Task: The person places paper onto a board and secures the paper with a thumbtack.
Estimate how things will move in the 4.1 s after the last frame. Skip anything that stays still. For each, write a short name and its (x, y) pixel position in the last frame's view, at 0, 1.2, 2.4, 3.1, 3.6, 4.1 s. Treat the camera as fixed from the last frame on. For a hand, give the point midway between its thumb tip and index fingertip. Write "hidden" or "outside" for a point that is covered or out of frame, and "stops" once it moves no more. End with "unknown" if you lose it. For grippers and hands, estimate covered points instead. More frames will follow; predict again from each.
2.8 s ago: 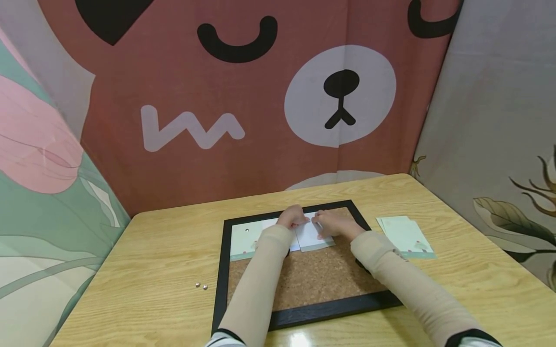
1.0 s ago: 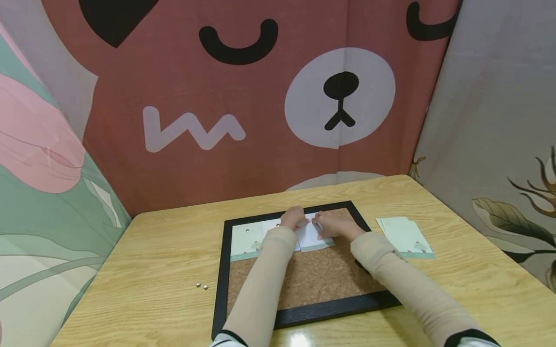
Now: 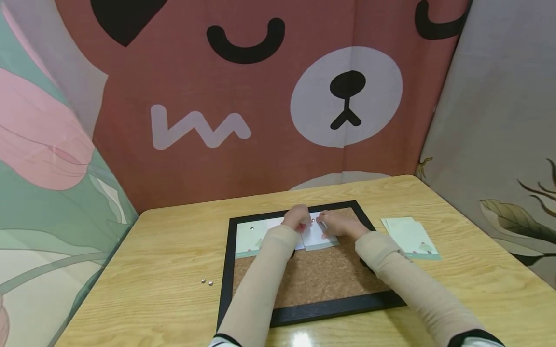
left hand: (311, 223) (308, 223) (212, 252) (207, 268) (209, 275) (208, 278)

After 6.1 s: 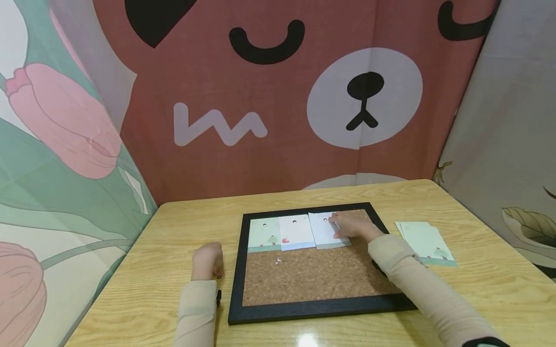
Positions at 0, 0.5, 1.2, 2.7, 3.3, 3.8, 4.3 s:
left hand: (220, 272) (213, 257) (214, 258) (221, 265) (221, 267) (228, 262) unknown
right hand: (333, 231) (333, 230) (333, 230) (333, 230) (338, 234) (344, 235) unknown

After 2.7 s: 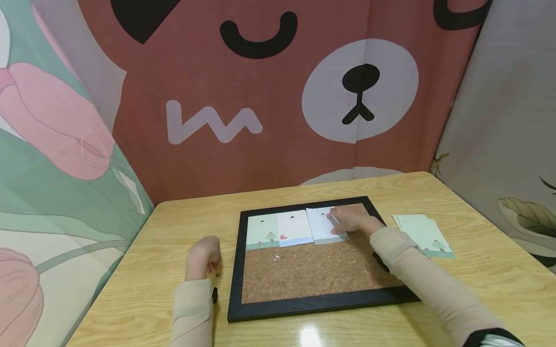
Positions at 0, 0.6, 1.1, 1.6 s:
right hand: (331, 225) (336, 228) (342, 230) unknown

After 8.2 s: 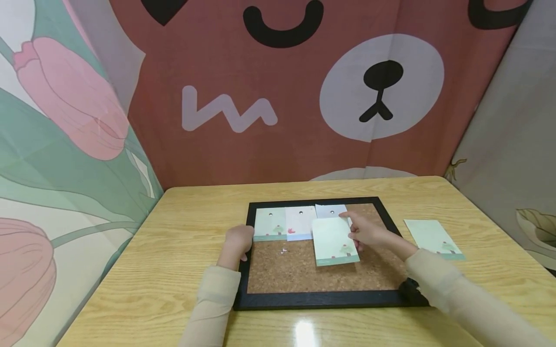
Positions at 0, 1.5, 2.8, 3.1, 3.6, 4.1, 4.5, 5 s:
light green illustrated paper: (334, 241) (287, 251) (271, 264) (270, 266) (271, 264) (269, 267) stops
right hand: (346, 225) (301, 233) (285, 246) (285, 248) (285, 246) (283, 251) (281, 254) (280, 256)

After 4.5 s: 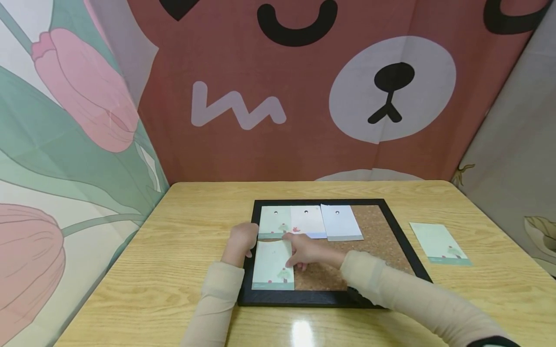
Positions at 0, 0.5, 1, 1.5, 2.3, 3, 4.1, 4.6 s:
left hand: (253, 242) (253, 241) (253, 243) (253, 245) (231, 252) (232, 250) (232, 247) (237, 245)

